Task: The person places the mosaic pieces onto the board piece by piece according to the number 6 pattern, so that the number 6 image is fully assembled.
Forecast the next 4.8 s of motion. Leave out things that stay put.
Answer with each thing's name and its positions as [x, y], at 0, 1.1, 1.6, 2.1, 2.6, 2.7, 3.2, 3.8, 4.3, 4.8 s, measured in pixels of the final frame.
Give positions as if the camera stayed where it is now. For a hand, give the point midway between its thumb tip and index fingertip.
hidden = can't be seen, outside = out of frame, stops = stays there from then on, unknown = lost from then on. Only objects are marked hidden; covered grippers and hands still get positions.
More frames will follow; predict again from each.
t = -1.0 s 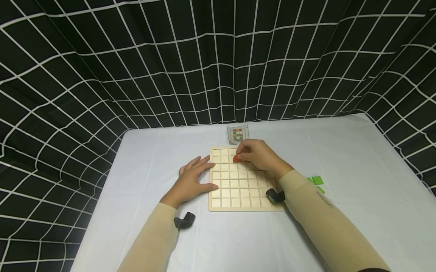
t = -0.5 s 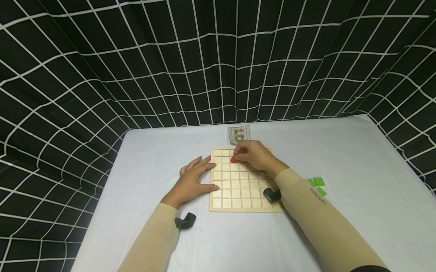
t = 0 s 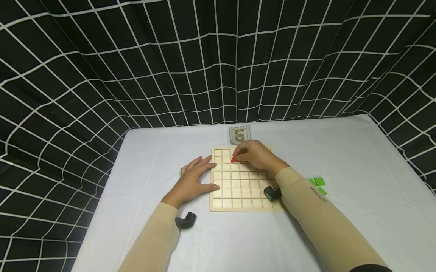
right hand: [239, 157] [241, 143] [249, 136] [263, 138] [280, 147] [284, 147] [298, 151] [306, 163] [314, 170] [325, 179]

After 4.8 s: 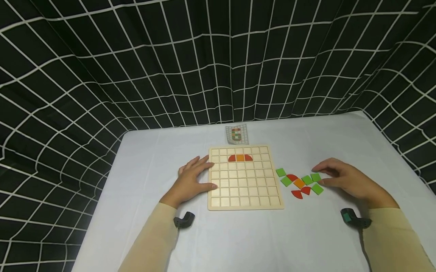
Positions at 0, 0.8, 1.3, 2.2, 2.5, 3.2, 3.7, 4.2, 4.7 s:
green square tile: [316, 178] [316, 175] [316, 171] [298, 171] [290, 172] [272, 171] [258, 169] [246, 167] [241, 171]
right hand: [320, 175] [322, 172] [321, 167] [302, 168] [296, 170] [278, 168] [264, 167] [252, 165] [246, 168]

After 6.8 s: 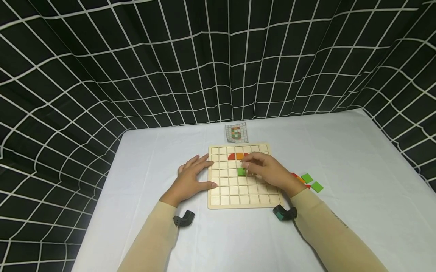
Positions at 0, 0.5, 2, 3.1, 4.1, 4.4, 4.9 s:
red quarter-circle tile: [294, 175] [294, 175] [294, 175] [291, 173] [289, 162] [287, 156] [277, 157]
right hand: [247, 164] [254, 155] [294, 160] [293, 172] [293, 159] [290, 154] [281, 153]

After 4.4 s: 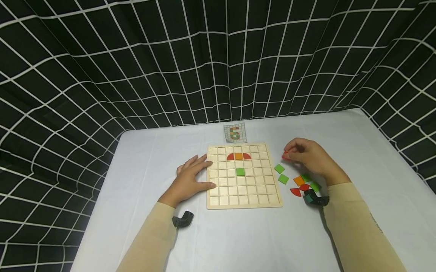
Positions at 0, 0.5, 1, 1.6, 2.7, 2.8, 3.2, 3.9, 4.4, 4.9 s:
red quarter-circle tile: [285, 156] [276, 156] [263, 160] [252, 167] [249, 171] stops
right hand: [288, 154] [279, 153] [266, 157] [255, 165] [253, 169] [253, 169] [253, 168] [255, 158] [265, 146] [274, 142]

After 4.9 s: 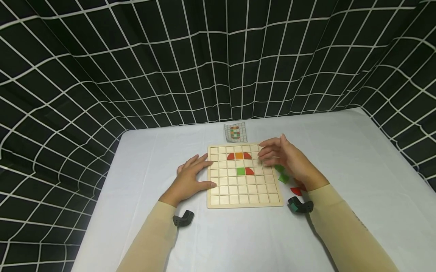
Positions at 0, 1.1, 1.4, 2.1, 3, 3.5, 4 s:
right hand: [274, 141] [279, 140] [283, 139] [293, 141] [304, 165] [311, 172] [310, 175]

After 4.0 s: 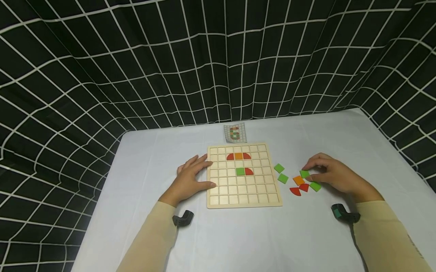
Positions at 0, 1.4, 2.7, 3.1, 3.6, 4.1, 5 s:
green square tile: [305, 174] [305, 166] [287, 169] [278, 173] [266, 178] [256, 178] [250, 180]
right hand: [309, 175] [308, 164] [292, 166] [284, 170] [272, 177] [261, 176] [256, 178]

